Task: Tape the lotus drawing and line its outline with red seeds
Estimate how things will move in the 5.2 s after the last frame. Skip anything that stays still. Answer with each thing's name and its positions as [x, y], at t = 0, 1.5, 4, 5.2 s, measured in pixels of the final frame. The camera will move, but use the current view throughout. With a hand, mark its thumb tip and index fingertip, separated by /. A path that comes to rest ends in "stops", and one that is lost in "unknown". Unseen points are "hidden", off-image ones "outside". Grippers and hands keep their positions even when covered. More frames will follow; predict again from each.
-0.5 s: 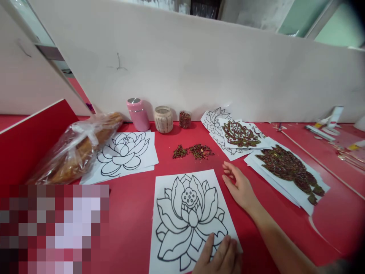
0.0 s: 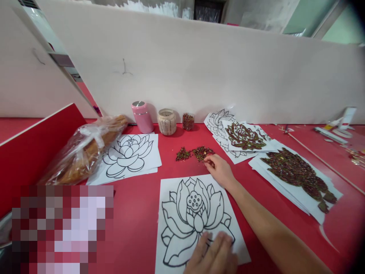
right hand: [208, 164]/[205, 162] [212, 165]/[211, 160] [203, 179]/[205, 171] [190, 182]/[188, 181]

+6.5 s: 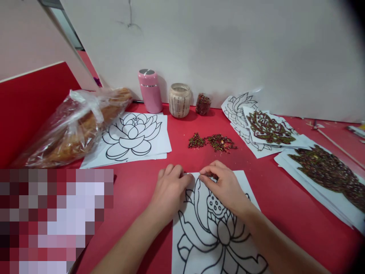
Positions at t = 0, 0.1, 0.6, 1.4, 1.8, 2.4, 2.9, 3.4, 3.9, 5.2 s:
lotus drawing with seed pod center: [222, 230] [222, 230] [222, 230] [222, 230] [222, 230] [219, 230] [215, 229] [212, 231] [221, 231] [221, 229]
left hand: [182, 183]/[192, 181] [182, 183]/[192, 182] [182, 183]/[192, 183] [181, 185]/[191, 184] [181, 183]/[191, 181] [183, 184]/[193, 183] [181, 176]/[190, 169] [173, 168]/[180, 162] [185, 182]/[192, 181] [185, 183]/[195, 182]
right hand: [203, 176]/[200, 176] [202, 176]/[200, 176] [202, 176]/[200, 177] [224, 156]/[220, 153] [249, 148]/[246, 143] [209, 168]/[204, 165] [210, 172]/[204, 171] [210, 172]/[203, 172] [214, 166]/[206, 163] [203, 172]/[203, 176]

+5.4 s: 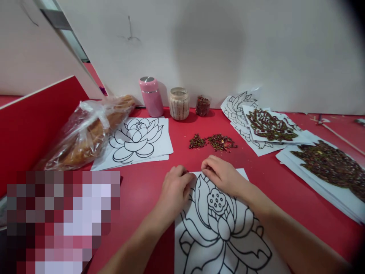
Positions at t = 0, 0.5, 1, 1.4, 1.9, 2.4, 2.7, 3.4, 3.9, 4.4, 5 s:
left hand: [189, 181]/[197, 182] [188, 182]/[197, 181] [188, 182]/[198, 181] [188, 182]/[197, 182] [190, 181]/[198, 180] [190, 181]/[198, 180] [190, 181]/[197, 182] [187, 185]/[197, 182] [190, 187]/[197, 189] [190, 186]/[199, 185] [194, 187]/[200, 184]
right hand: [206, 170]/[206, 173] [204, 173]/[202, 176] [210, 170]/[205, 171] [232, 147]/[228, 144] [205, 172]/[204, 173] [204, 172]/[203, 174] [202, 172]/[202, 173] [248, 181]/[239, 171] [256, 172]/[251, 164] [249, 174]/[245, 167] [248, 175]/[243, 168]

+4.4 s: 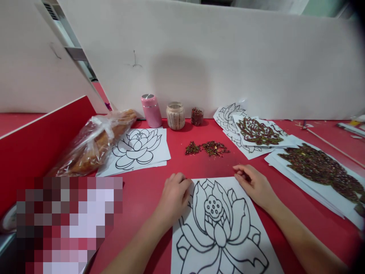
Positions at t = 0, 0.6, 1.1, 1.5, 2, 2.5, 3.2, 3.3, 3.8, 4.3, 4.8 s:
left hand: [185, 188]/[193, 187] [187, 187]/[194, 186] [163, 221]/[169, 236] [187, 187]/[192, 189] stops
right hand: [238, 176]/[234, 170] [237, 177]/[233, 171] [241, 173]/[237, 167] [221, 163]/[216, 160] [200, 151]/[197, 152] [201, 151]/[198, 151] [204, 149]/[200, 152] [204, 148]/[200, 150] [199, 151]/[198, 152] [199, 149]/[198, 150] [200, 146]/[199, 147]

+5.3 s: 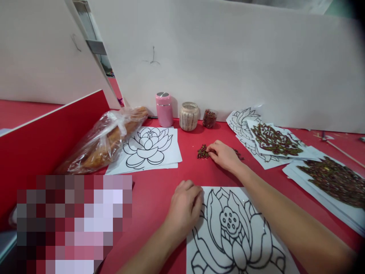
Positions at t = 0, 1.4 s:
left hand: [200, 193]/[205, 198] [202, 192]/[205, 190]
right hand: [211, 153]/[208, 152] [224, 164]/[222, 168]

